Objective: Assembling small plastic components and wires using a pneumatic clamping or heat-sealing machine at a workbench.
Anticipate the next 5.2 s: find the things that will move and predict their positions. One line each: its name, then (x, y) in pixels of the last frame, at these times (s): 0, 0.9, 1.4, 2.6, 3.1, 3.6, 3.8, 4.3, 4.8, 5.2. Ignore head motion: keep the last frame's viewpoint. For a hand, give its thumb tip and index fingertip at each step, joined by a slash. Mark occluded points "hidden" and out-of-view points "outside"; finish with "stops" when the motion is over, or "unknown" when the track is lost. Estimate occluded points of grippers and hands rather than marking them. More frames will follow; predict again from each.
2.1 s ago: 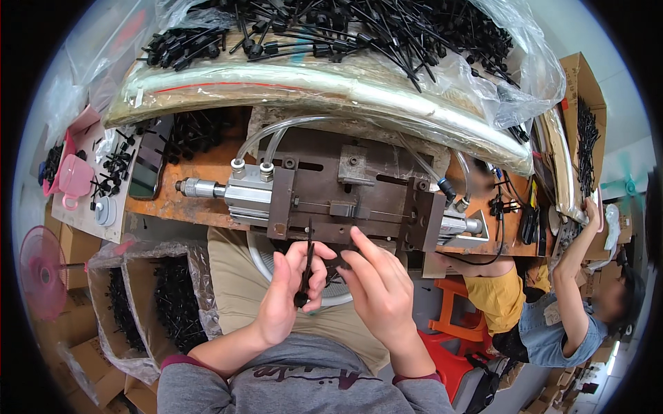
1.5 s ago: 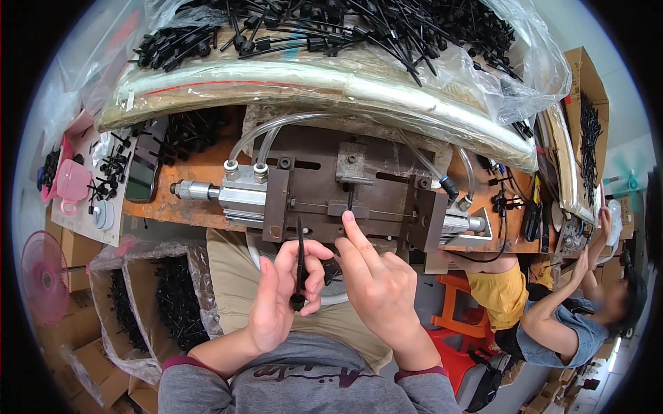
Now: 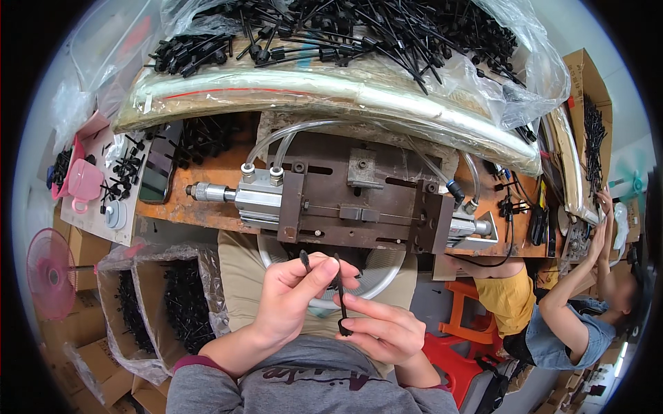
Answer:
black plastic applicator stick: (306, 263) (325, 247) (341, 273) (373, 293) (386, 302) (381, 300) (379, 302) (374, 306) (373, 301) (345, 299)
black plastic applicator stick: (341, 295) (360, 202) (361, 213) hidden hidden hidden hidden hidden hidden hidden
left hand: (330, 262)/(350, 273) (319, 297)/(320, 239) (327, 324)/(332, 302) (336, 337)/(345, 319) (355, 344)/(365, 327) (349, 343)/(358, 326) (349, 344)/(357, 326) (346, 346)/(354, 328) (344, 339)/(353, 321) (333, 325)/(343, 314)
right hand: (341, 333)/(347, 316) (362, 267)/(359, 246) (357, 264)/(353, 248) (411, 269)/(395, 260) (414, 277)/(397, 272) (409, 276)/(391, 273) (405, 280)/(388, 277) (398, 286)/(382, 286) (393, 282)/(374, 279) (416, 271)/(403, 260)

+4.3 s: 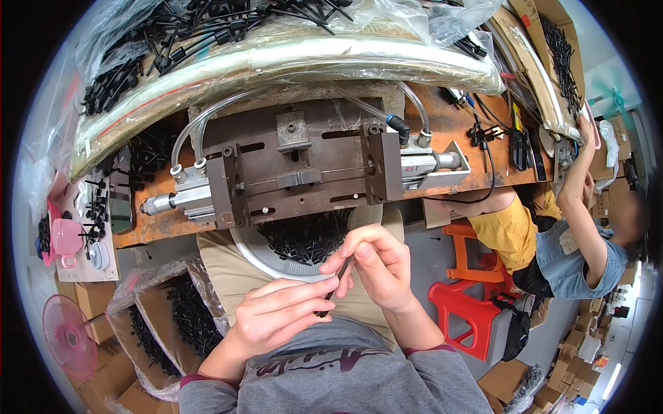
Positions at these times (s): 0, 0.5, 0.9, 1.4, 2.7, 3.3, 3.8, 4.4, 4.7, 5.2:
black plastic applicator stick: (340, 273) (338, 268) (302, 273) (234, 269) (543, 201) (498, 142) (496, 144) (496, 144) (495, 155) (491, 142)
left hand: (327, 321)/(327, 301) (324, 314)/(324, 294) (304, 302)/(305, 289) (259, 300)/(237, 284) (310, 312)/(295, 264) (293, 298)/(298, 251) (293, 292)/(302, 248) (313, 310)/(317, 266) (320, 310)/(322, 268) (316, 307)/(312, 273)
right hand: (362, 246)/(343, 249) (354, 243)/(334, 244) (375, 225)/(359, 216) (278, 240)/(280, 222) (540, 208)/(535, 201) (504, 138)/(506, 141) (505, 156)/(508, 158) (487, 159)/(491, 164) (500, 160)/(500, 158) (497, 147)/(502, 142)

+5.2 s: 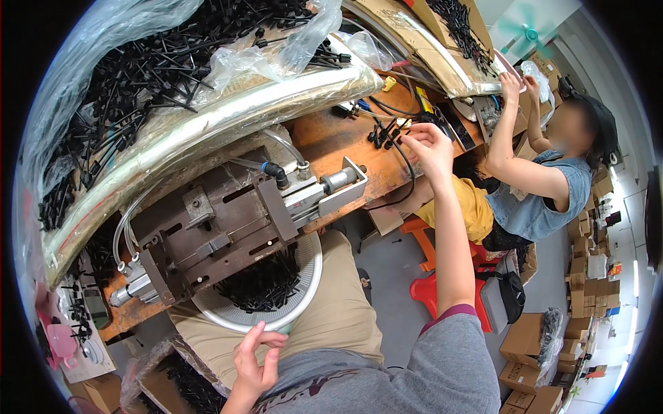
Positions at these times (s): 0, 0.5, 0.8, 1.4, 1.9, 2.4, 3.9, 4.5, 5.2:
small bunch of black plastic sticks: hidden hidden hidden (183, 83) (227, 17) (228, 253) (279, 284) (287, 266) (286, 279)
left hand: (276, 348)/(260, 321) (284, 339)/(278, 317) (291, 339)/(289, 321) (284, 339)/(280, 319) (280, 339)/(274, 321) (232, 311)/(193, 289) (243, 288)/(232, 273) (241, 302)/(231, 285) (240, 291)/(233, 274)
right hand: (405, 139)/(409, 131) (399, 197)/(400, 188) (240, 169)/(230, 155) (189, 94)/(197, 66) (192, 32)/(201, 35) (214, 255)/(213, 263) (272, 281)/(263, 275) (279, 269)/(266, 252) (279, 284)/(272, 277)

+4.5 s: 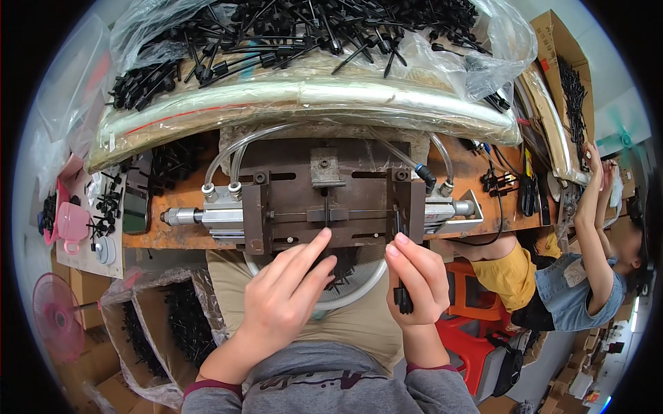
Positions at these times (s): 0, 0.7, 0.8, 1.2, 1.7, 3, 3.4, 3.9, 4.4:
small bunch of black plastic sticks: (400, 267) (391, 279) (386, 283) (365, 283) (439, 284) (330, 202) (329, 198) (314, 321) (317, 329)
black plastic applicator stick: hidden (328, 204) (327, 204) (328, 243) hidden hidden hidden hidden hidden
black plastic applicator stick: hidden (388, 267) (384, 265) (362, 257) (329, 205) hidden hidden hidden hidden
left hand: (325, 279)/(328, 260) (325, 267)/(330, 249) (325, 266)/(328, 249) (345, 312)/(353, 294) (327, 267)/(331, 248) (326, 331)/(325, 310) (330, 350)/(319, 337) (313, 323)/(320, 308) (318, 332)/(334, 317)
right hand: (385, 265)/(391, 247) (375, 278)/(384, 272) (370, 280)/(377, 275) (360, 282)/(356, 275) (452, 337)/(446, 239) (334, 263)/(333, 250) (334, 259)/(333, 249) (320, 352)/(319, 339) (323, 362)/(324, 352)

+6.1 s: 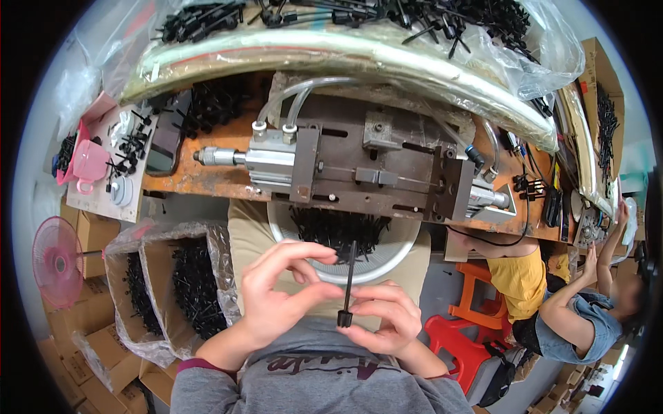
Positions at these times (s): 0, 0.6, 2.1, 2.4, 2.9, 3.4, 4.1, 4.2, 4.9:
handful of black plastic sticks: hidden hidden hidden hidden hidden hidden (318, 9) (322, 11) outside
left hand: (339, 293)/(327, 270) outside outside outside outside (281, 362)/(247, 348) (318, 301)/(320, 308) (319, 299)/(321, 306) (332, 298)/(332, 300)
right hand: (339, 321)/(351, 302) (318, 321)/(319, 298) (484, 362)/(436, 339) (467, 375)/(430, 342) (464, 390)/(449, 350) (454, 364)/(466, 341) (330, 20)/(331, 1) (339, 23)/(345, 11) outside

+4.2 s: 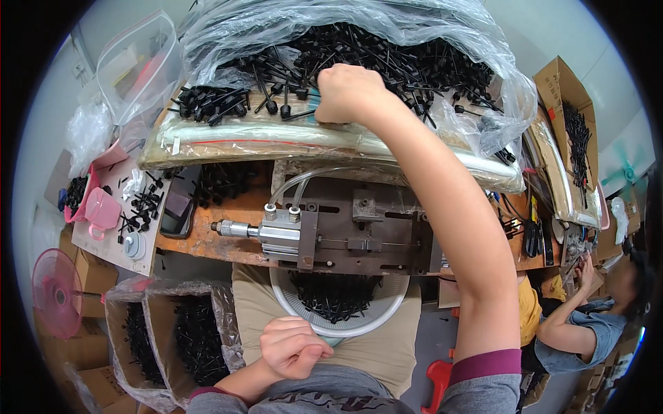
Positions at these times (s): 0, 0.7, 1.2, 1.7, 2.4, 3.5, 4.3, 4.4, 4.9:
handful of black plastic sticks: (316, 97) (434, 56) (409, 247) (421, 269) (434, 285) (394, 311) (422, 318) (424, 319) (459, 304)
black plastic applicator stick: hidden hidden hidden (367, 310) (366, 236) hidden hidden hidden hidden
left hand: (325, 343)/(327, 350) (336, 342)/(336, 343) (351, 294)/(351, 261) (362, 335)/(365, 313) (363, 288)/(362, 273) (371, 333)/(387, 314) (329, 364)/(335, 275) (369, 316)/(373, 277) (383, 329)/(365, 296)
right hand: (330, 110)/(335, 96) (422, 43)/(415, 50) (424, 222)/(401, 229) (434, 254)/(409, 252) (441, 278)/(425, 277) (379, 333)/(382, 315) (407, 333)/(408, 320) (409, 334)/(410, 321) (443, 310)/(445, 302)

